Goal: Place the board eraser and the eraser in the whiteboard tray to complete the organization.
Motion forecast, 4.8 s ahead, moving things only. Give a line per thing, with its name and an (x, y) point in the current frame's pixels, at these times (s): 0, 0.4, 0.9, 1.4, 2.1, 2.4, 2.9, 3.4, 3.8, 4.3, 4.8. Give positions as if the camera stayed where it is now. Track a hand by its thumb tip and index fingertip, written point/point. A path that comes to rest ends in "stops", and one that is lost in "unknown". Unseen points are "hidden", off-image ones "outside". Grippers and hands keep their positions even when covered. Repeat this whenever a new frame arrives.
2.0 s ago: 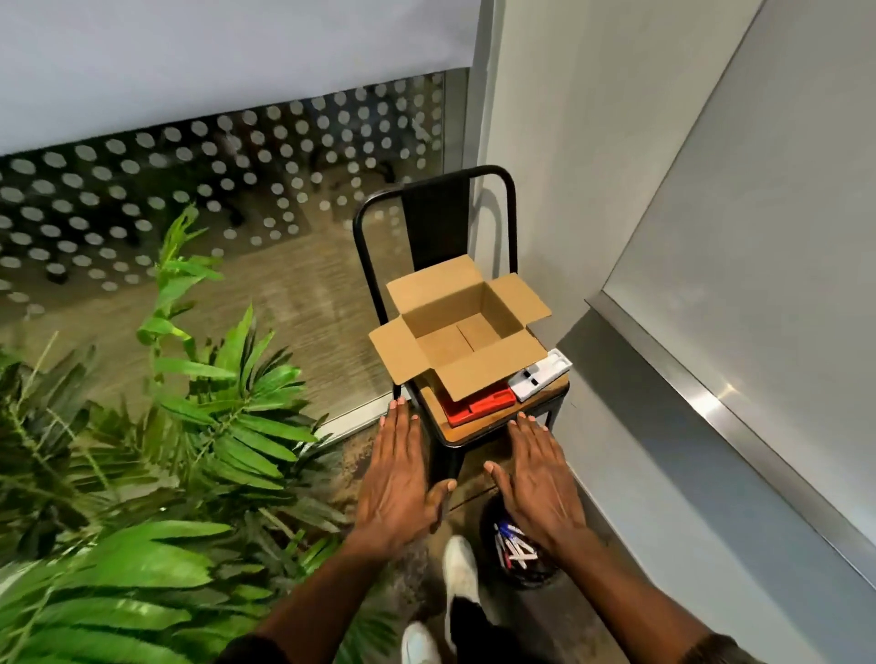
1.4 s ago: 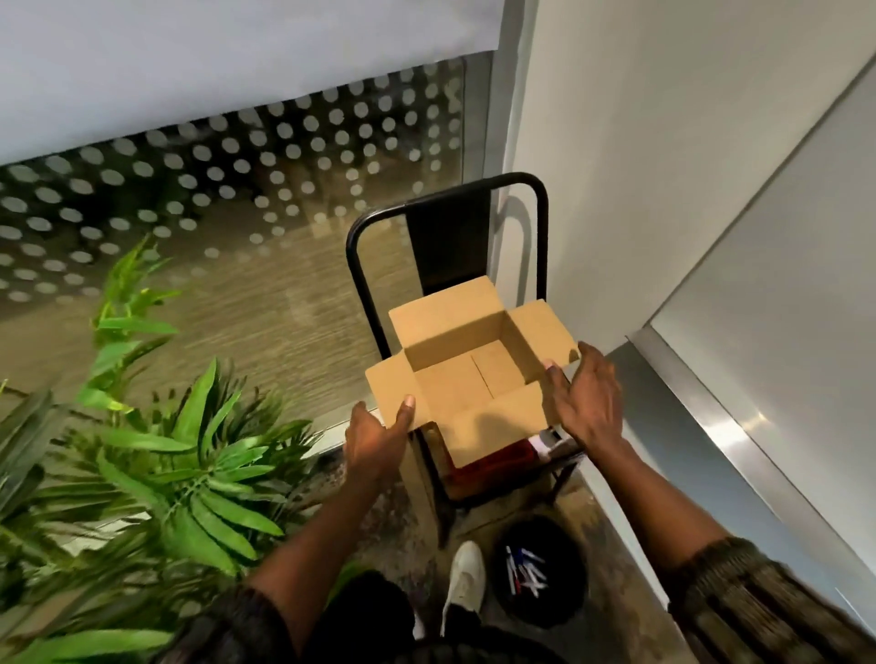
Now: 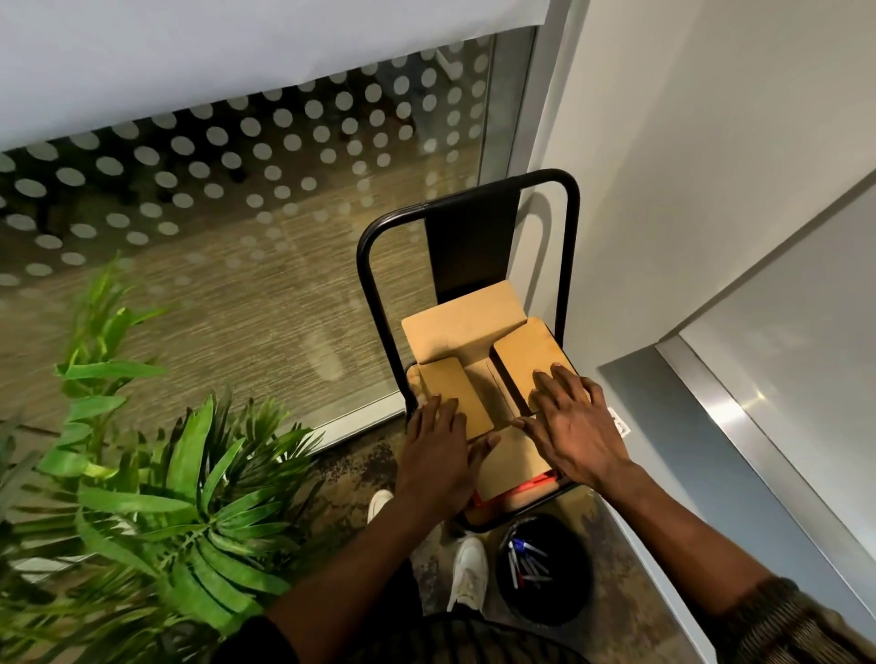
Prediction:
brown cardboard box: (482, 387) (496, 388) (504, 387) (495, 378) (486, 380) stops
red board eraser: (515, 491) (515, 491) (515, 491) (515, 491) (515, 491) (515, 491) (515, 491) (515, 491) (519, 476) (522, 477) (523, 512)
white board eraser: (609, 431) (609, 431) (609, 431) (609, 431) (609, 431) (609, 431) (609, 431) (609, 431) (586, 447) (602, 460) (633, 566)
left hand: (493, 426)/(463, 410) (468, 344)/(428, 336) (455, 330)/(426, 313) (493, 395)/(463, 376) (507, 465)/(465, 386) (506, 473)/(467, 386) (521, 467)/(480, 388) (540, 513)/(536, 458) (515, 501)/(514, 466) (508, 523)/(520, 474) (503, 547)/(524, 507)
right hand: (525, 411)/(538, 405) (575, 425)/(595, 407) (587, 420)/(625, 410) (521, 418)/(538, 389) (510, 410)/(522, 368) (509, 417)/(522, 371) (565, 412)/(581, 382) (593, 474)/(594, 417) (595, 475)/(584, 423) (616, 483)/(611, 443) (619, 596)/(658, 572)

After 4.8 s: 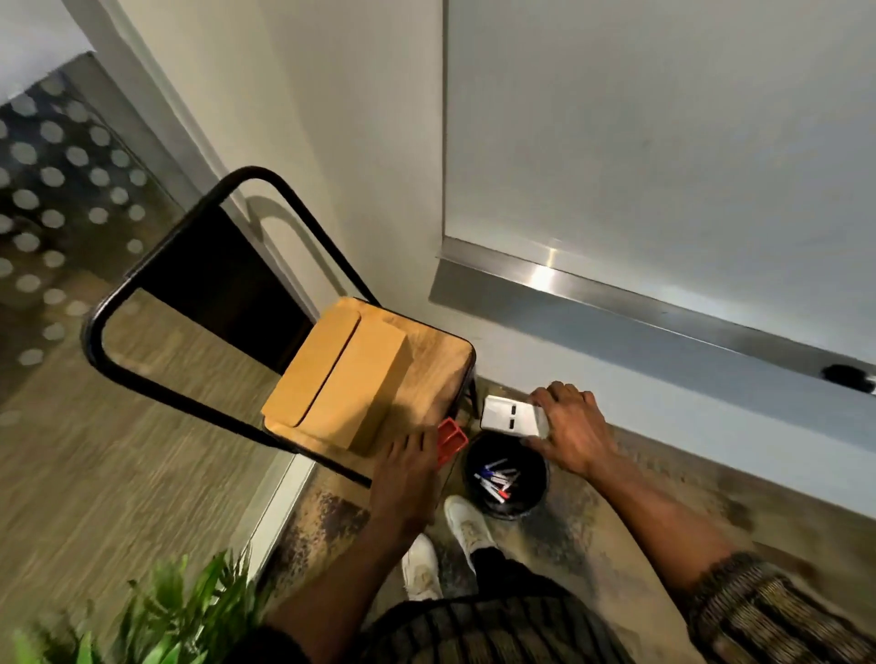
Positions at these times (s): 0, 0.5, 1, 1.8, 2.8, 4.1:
red board eraser: (431, 450) (476, 502) (613, 528) (819, 414) (804, 352) (817, 350)
white board eraser: (521, 419) (610, 526) (777, 612) outside outside outside
left hand: (436, 489)/(430, 446) (466, 536)/(476, 495) (595, 564)/(612, 521) (779, 441)/(805, 405) (756, 376)/(792, 349) (812, 401)/(830, 363)
right hand: (527, 447)/(539, 409) (606, 555)/(633, 525) (757, 624)/(775, 607) outside outside outside

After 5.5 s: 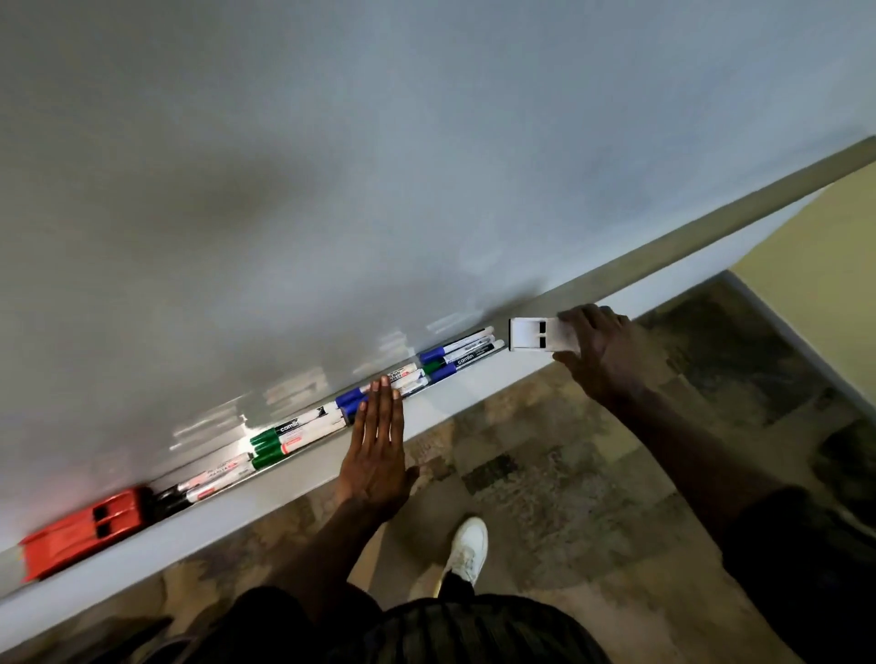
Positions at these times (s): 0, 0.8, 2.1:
white board eraser: (550, 334) (535, 312) (538, 313)
right hand: (560, 362)/(569, 321) (556, 336)/(541, 299) (487, 409)/(488, 371)

